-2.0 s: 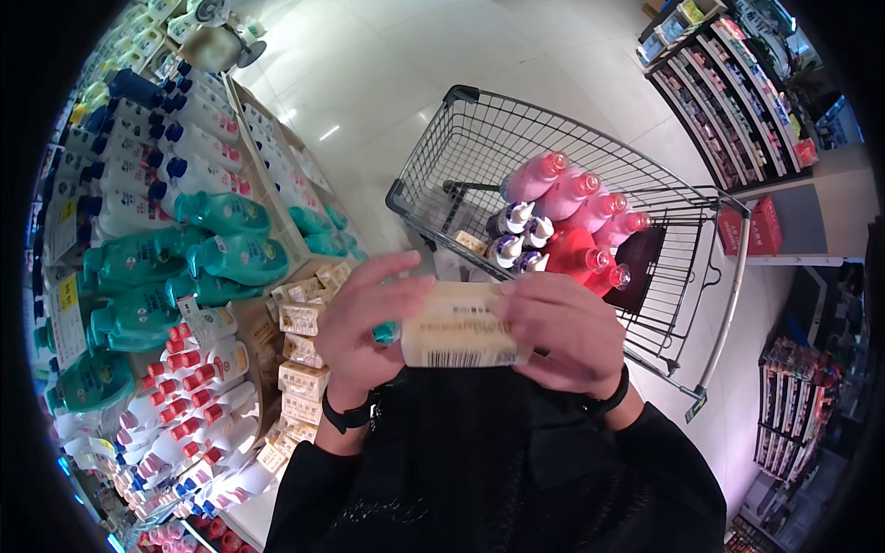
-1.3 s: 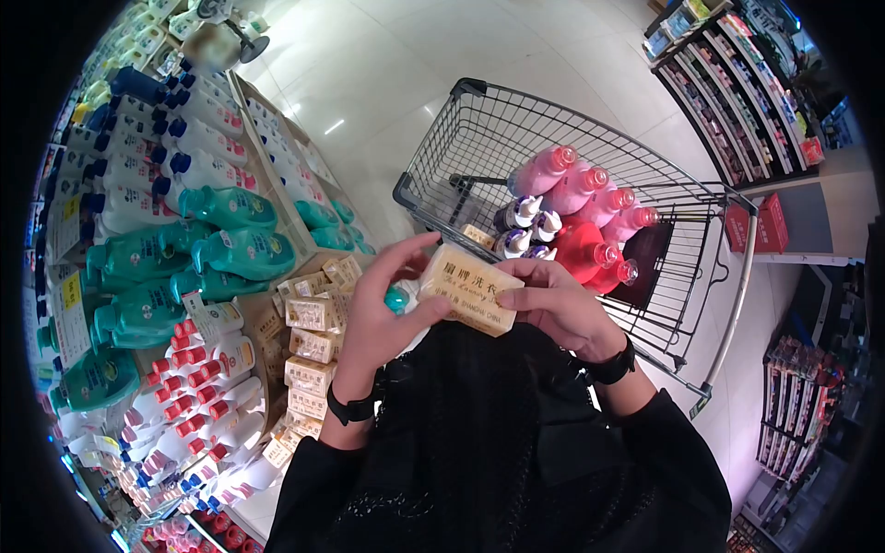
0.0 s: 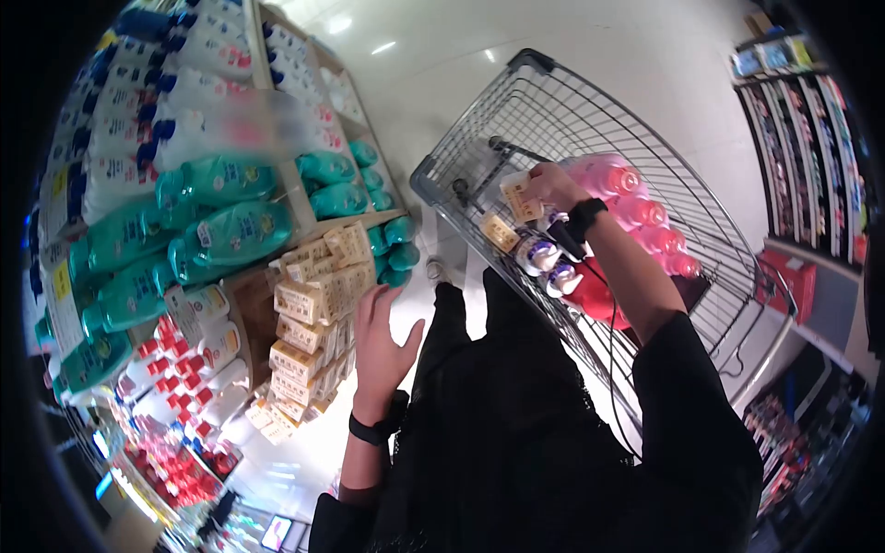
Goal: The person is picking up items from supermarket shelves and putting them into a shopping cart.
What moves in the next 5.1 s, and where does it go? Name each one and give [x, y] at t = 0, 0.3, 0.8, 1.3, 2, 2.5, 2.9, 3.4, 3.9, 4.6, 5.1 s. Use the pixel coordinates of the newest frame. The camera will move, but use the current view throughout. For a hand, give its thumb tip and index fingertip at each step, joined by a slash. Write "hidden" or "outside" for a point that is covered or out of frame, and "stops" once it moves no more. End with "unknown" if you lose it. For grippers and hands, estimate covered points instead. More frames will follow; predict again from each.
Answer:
wrapped yellow laundry soap bar: [523, 198] [511, 214] [511, 217] [509, 219] hidden hidden hidden hidden hidden hidden hidden
wrapped yellow laundry soap bar: [292, 386] [292, 386] [292, 386] [292, 386] [294, 405] [290, 403] [315, 456] [311, 465] [309, 466] outside [317, 447]
left hand: [417, 327]/[397, 295] [390, 349]/[369, 329] [385, 360]/[359, 343] [383, 366]/[357, 350] [311, 407]/[272, 395] [308, 420]/[250, 398] [328, 494]/[233, 486] [338, 497]/[247, 495] [335, 496]/[244, 483] unknown
right hand: [526, 195]/[527, 185] [519, 215]/[514, 202] [512, 202]/[516, 200] [510, 215]/[496, 210] [509, 207]/[506, 200] [345, 401]/[341, 386] [312, 432]/[298, 447] [294, 448]/[289, 467] [305, 501]/[287, 456] unknown

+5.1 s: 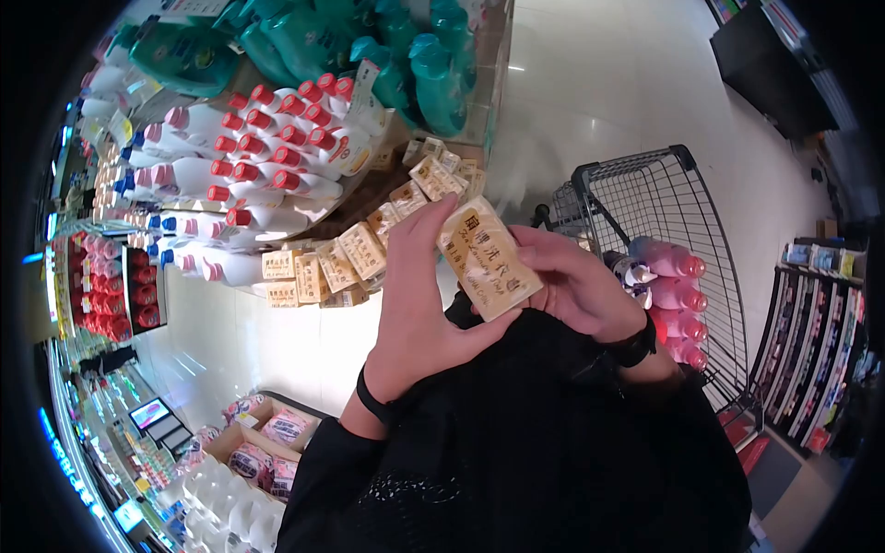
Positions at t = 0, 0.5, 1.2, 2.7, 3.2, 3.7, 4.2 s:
wrapped yellow laundry soap bar: [488, 259] [535, 237] [591, 232] [591, 240] stops
wrapped yellow laundry soap bar: [362, 250] [362, 250] [362, 250] [359, 270] [395, 265] [504, 267] [506, 262]
left hand: [507, 300]/[454, 201] [567, 254]/[574, 167] [568, 248]/[565, 218] [371, 290]/[343, 243] [417, 303]/[358, 212] [507, 325]/[434, 183] [519, 301]/[470, 207]
right hand: [522, 244]/[478, 240] [572, 217]/[558, 204] [605, 225]/[610, 216] [594, 210]/[591, 206] [519, 253]/[509, 235] [549, 253]/[484, 235] [525, 237]/[486, 238]

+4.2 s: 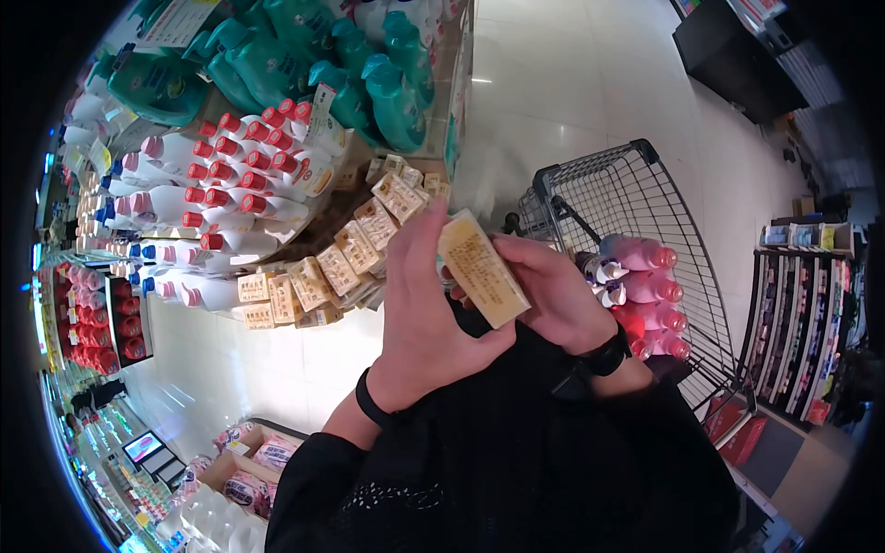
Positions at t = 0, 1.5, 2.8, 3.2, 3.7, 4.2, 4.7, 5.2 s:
wrapped yellow laundry soap bar: [483, 268] [476, 245] [615, 217] [735, 212] [650, 212] [585, 226] [576, 237] [578, 249]
left hand: [502, 307]/[442, 201] [503, 280]/[419, 189] [582, 274]/[546, 157] [688, 260]/[720, 184] [575, 247]/[569, 187] [489, 299]/[468, 263] [483, 309]/[460, 278] [467, 320]/[440, 289]
right hand: [503, 237]/[460, 241] [507, 226]/[479, 224] [589, 220]/[569, 205] [682, 238]/[684, 215] [630, 219]/[643, 222] [577, 234]/[589, 218] [574, 248]/[575, 228] [576, 245]/[575, 222]

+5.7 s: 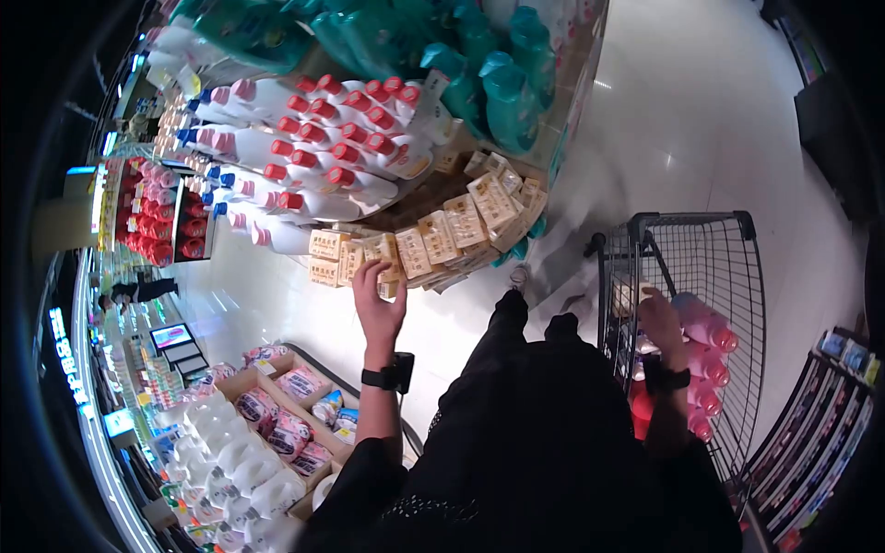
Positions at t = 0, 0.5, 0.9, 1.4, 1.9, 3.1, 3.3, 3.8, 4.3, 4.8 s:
wrapped yellow laundry soap bar: [386, 257] [401, 246] [425, 246] [594, 255] [623, 324] [690, 312] [684, 308] [658, 306] [642, 295] [625, 282]
left hand: [401, 285]/[388, 265] [406, 265]/[402, 216] [440, 273]/[430, 212] [596, 296]/[636, 214] [610, 373]/[651, 274] [683, 360]/[747, 269] [678, 355]/[742, 266] [661, 352]/[722, 247] [634, 342]/[686, 233] [626, 332]/[672, 239]
right hand: [640, 307]/[643, 292] [629, 311]/[639, 301] [634, 313]/[648, 301] [586, 292]/[588, 233] [661, 343]/[638, 293] [738, 316]/[709, 285] [729, 311]/[698, 283] [697, 320]/[688, 291] [684, 324]/[689, 301] [658, 314]/[678, 296]

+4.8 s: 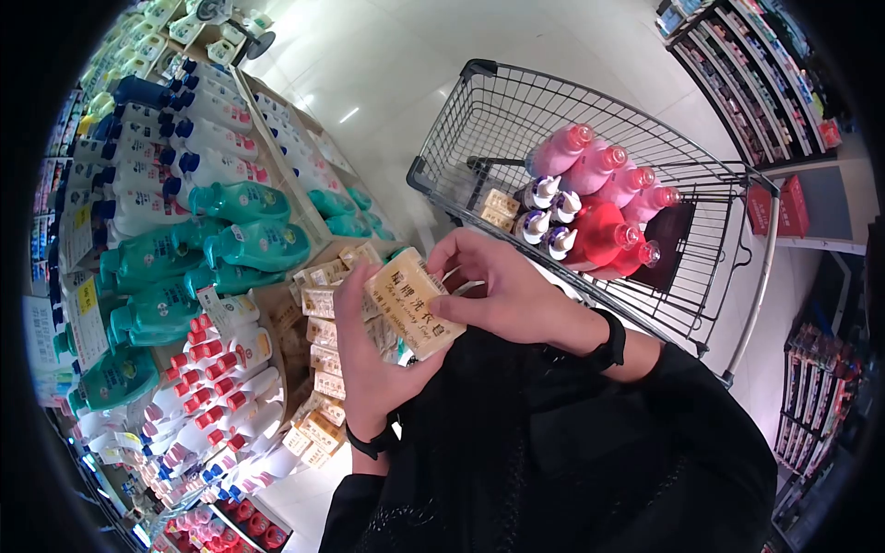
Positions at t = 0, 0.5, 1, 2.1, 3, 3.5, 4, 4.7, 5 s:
wrapped yellow laundry soap bar: [415, 303] [444, 317] [451, 277] [474, 207] [475, 218] stops
wrapped yellow laundry soap bar: [322, 431] [322, 431] [322, 431] [322, 431] [322, 431] [322, 431] [339, 468] [367, 400] [383, 407]
left hand: [446, 339]/[366, 261] [443, 355]/[398, 274] [455, 300]/[427, 240] [449, 310]/[433, 292] [408, 351]/[395, 341] [340, 459]/[320, 457] [348, 480]/[320, 463] [380, 432]/[296, 417] [409, 434]/[300, 431]
right hand: [435, 308]/[434, 272] [443, 298]/[429, 268] [465, 273]/[468, 234] [470, 217]/[469, 200] [488, 182]/[480, 179] [421, 268]/[419, 266] [415, 332]/[413, 327] [349, 427]/[333, 394] [368, 409]/[357, 415]

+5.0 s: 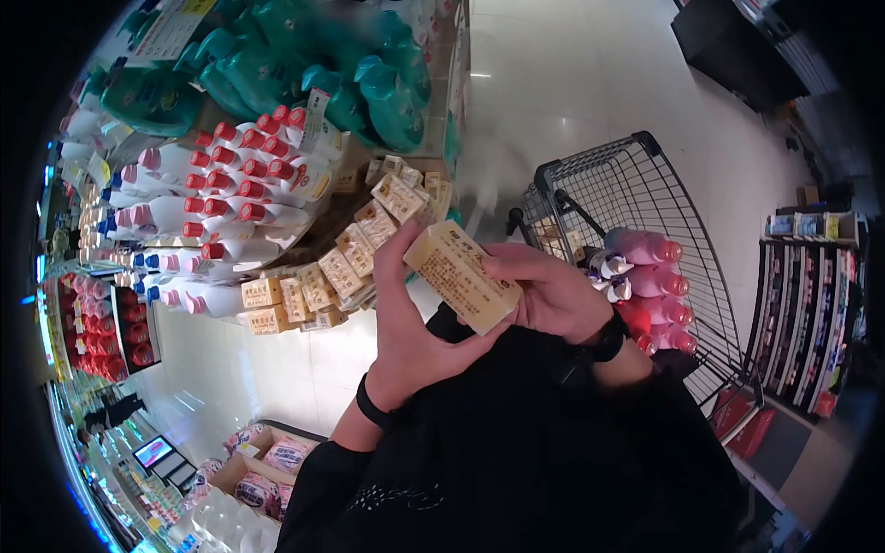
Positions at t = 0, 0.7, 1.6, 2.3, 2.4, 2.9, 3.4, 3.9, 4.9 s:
wrapped yellow laundry soap bar: [463, 276] [512, 223] [511, 224] [514, 208] [519, 227] [481, 207] [564, 175] [596, 192] [543, 211]
left hand: [485, 314]/[401, 223] [539, 264]/[487, 154] [565, 267]/[473, 152] [565, 257]/[482, 142] [550, 270]/[480, 141] [517, 242]/[465, 121] [593, 206]/[611, 91] [500, 223]/[495, 189] [456, 241]/[447, 218]
right hand: [493, 256]/[448, 261] [530, 218]/[519, 179] [558, 269]/[551, 173] [558, 248]/[573, 168] [583, 254]/[588, 173] [567, 226]/[565, 185] [589, 176]/[579, 149] [597, 204]/[602, 183] [558, 215]/[546, 204]

